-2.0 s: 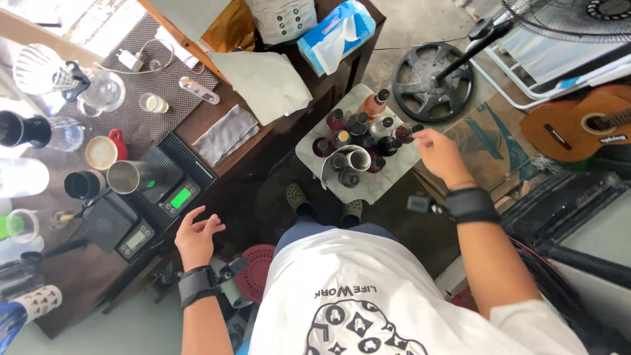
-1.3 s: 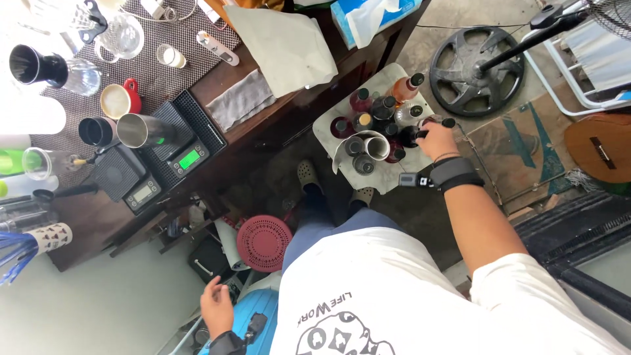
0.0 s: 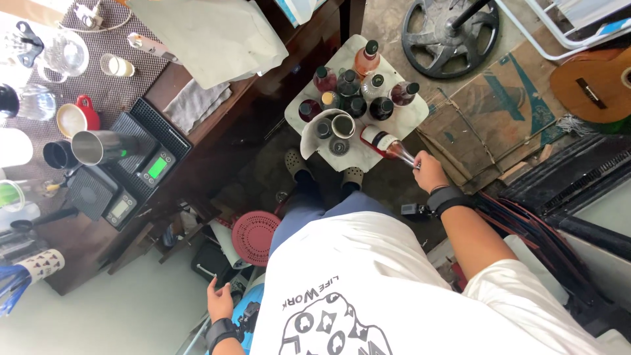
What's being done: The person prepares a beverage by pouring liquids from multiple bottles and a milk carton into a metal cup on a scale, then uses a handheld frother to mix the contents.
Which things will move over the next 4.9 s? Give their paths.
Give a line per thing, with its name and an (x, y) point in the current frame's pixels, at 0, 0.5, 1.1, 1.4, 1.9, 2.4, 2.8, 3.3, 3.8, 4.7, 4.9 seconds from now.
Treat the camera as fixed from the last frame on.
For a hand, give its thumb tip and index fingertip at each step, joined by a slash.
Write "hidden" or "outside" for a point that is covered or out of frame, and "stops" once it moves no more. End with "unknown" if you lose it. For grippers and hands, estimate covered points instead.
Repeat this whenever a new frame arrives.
red syrup bottle with white label: (385, 144) (385, 146) (375, 136) (364, 133) stops
dark syrup bottle with white label: (381, 107) (381, 107) (381, 107) (381, 107) (378, 108) (392, 124) (394, 131) (406, 134) (406, 134) (396, 140) (397, 142)
left hand: (228, 283)/(214, 277) (218, 274)/(207, 268) (222, 275)/(214, 269) (221, 277)/(216, 269) (227, 282)/(223, 275) (224, 275)/(221, 267) (217, 275)/(215, 267) (221, 270)/(220, 262) (224, 270)/(222, 262) (232, 267)/(228, 260) (233, 264)/(229, 257)
right hand: (414, 169)/(417, 162) (414, 172)/(414, 160) (384, 146)/(390, 136) (354, 143)/(368, 133) (381, 113)/(382, 103) (406, 148)/(418, 138) (409, 160)/(411, 167) (423, 147)/(415, 155) (428, 147)/(416, 153) (392, 139)/(406, 129) (393, 150)/(397, 132)

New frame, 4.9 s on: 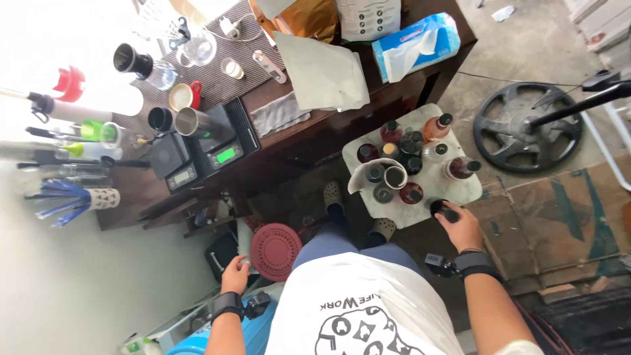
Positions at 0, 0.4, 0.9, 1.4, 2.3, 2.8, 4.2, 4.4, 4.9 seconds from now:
dark syrup bottle with white label: (442, 209) (440, 210) (441, 210) (434, 199) (431, 200) (431, 200) hidden hidden hidden
nearly empty amber syrup bottle: (458, 169) (458, 169) (458, 169) (458, 169) (514, 174) (408, 189) (130, 193) (110, 184) (135, 139)
black bottle cap: (473, 166) (473, 166) (473, 166) (473, 166) (601, 171) (443, 182) (95, 190) (66, 180) (29, 139)
left hand: (249, 262)/(247, 254) (251, 257)/(249, 249) (251, 244)/(249, 234) (236, 258)/(237, 249) (252, 253)/(253, 243) (266, 209)/(268, 196) (104, 185)/(111, 183) (77, 179)/(85, 173) (38, 134)/(53, 126)
right hand: (436, 215)/(445, 200) (435, 215)/(444, 200) (437, 214)/(448, 203) (438, 211)/(441, 190) (583, 171)/(567, 166) (431, 187)/(433, 170) (221, 160)/(222, 156) (145, 188)/(113, 165) (140, 161)/(128, 132)

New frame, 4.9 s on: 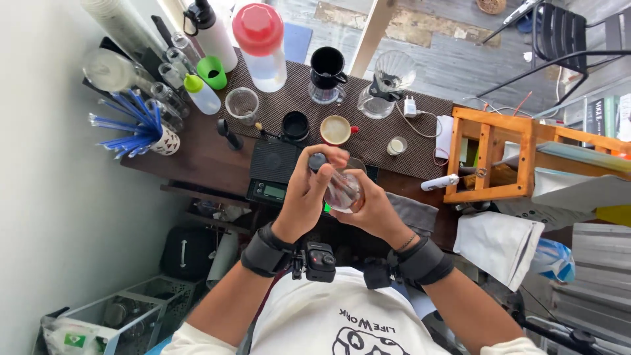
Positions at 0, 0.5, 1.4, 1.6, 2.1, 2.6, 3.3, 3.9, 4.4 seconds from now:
nearly empty amber syrup bottle: (340, 187) (364, 206) (378, 210) (386, 205) (393, 208) stops
black bottle cap: (317, 162) (345, 183) (348, 176) (330, 168) hidden hidden hidden hidden hidden
left hand: (328, 164)/(334, 158) (356, 190)/(368, 166) (364, 189)/(365, 169) (349, 169)/(341, 164) (295, 168)/(293, 171) (284, 163)/(284, 167) (276, 165)/(278, 171) stops
right hand: (332, 213)/(339, 176) (355, 229)/(363, 193) (367, 231)/(379, 195) (374, 227)/(389, 193) (387, 229)/(403, 199) stops

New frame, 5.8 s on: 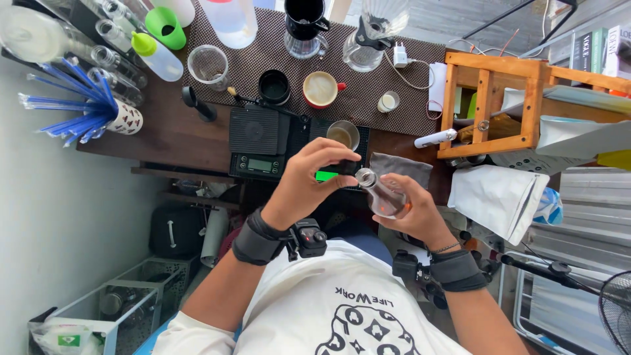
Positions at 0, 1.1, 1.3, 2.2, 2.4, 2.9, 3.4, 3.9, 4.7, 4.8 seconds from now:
nearly empty amber syrup bottle: (385, 195) (454, 315) (458, 336) outside outside outside (489, 323) (460, 281) (458, 276) (458, 276)
black bottle cap: (346, 167) (483, 324) (480, 331) outside outside outside (530, 345) (481, 296) hidden hidden
left hand: (356, 183)/(357, 155) (495, 338)/(487, 324) outside outside outside outside (424, 316)/(425, 308) (409, 271)/(408, 268) (399, 267)/(398, 263) (392, 266)/(391, 263)
right hand: (377, 217)/(385, 177) (463, 346)/(499, 327) outside/(508, 352) outside outside outside (495, 326)/(521, 327) (463, 284)/(477, 276) (461, 275)/(466, 265) (457, 272)/(461, 265)

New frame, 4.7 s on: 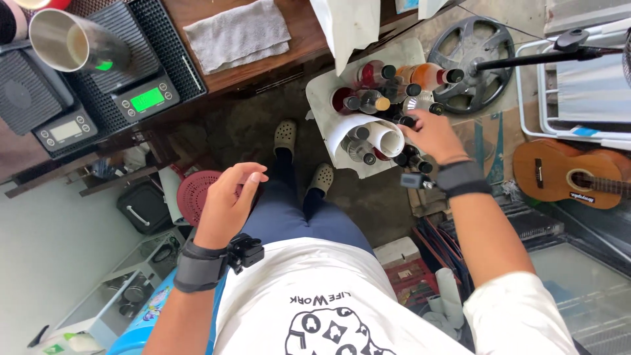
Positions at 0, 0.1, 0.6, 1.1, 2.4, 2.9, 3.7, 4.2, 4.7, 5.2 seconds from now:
red syrup bottle with white label: (388, 155) (388, 155) (388, 155) (388, 155) (385, 156) (388, 179) (377, 179) (377, 169) (377, 162) (377, 162)
dark syrup bottle with white label: (396, 117) (396, 116) (432, 135) (453, 146) (405, 128) stops
left hand: (259, 177)/(263, 170) (247, 182)/(251, 175) (242, 189)/(247, 183) (248, 200)/(252, 192) (235, 238)/(239, 229) (236, 240)/(240, 232) (230, 255)/(234, 246) (228, 256)/(232, 245) (228, 255)/(232, 245) (236, 254)/(240, 245)
right hand: (401, 128)/(409, 111) (398, 126)/(405, 114) (478, 140)/(482, 136) (522, 153)/(524, 156) (387, 168)/(393, 146) (424, 179)/(427, 184) (399, 202)/(392, 195) (392, 188)/(387, 178) (416, 165)/(425, 157) (440, 162)/(448, 164)

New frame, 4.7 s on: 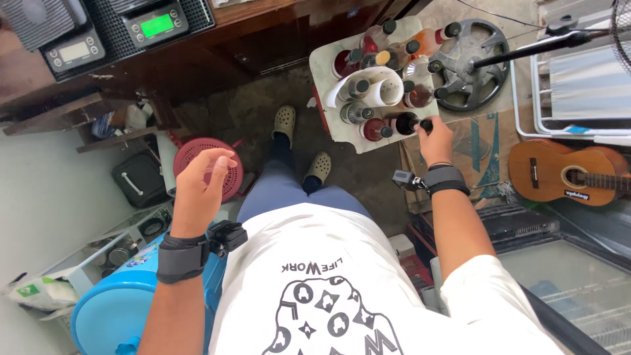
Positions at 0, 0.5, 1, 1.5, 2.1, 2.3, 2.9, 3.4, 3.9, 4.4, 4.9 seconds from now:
dark syrup bottle with white label: (407, 123) (414, 123) (451, 141) (447, 135) (241, 136) (181, 105) (27, 42) outside (84, 25) (125, 22) (125, 11)
left hand: (225, 161)/(230, 156) (233, 160)/(237, 156) (232, 150)/(238, 145) (270, 145)/(274, 138) (241, 162)/(216, 131) (165, 110)/(135, 95) outside outside outside outside/(15, 11) outside
right hand: (415, 126)/(424, 119) (439, 129)/(446, 132) (485, 136)/(495, 134) (465, 121)/(466, 114) (253, 152)/(232, 125) (187, 120)/(162, 97) (199, 44)/(165, 9) (175, 33)/(155, 12) (105, 67)/(55, 17) (130, 62)/outside (136, 49)/outside

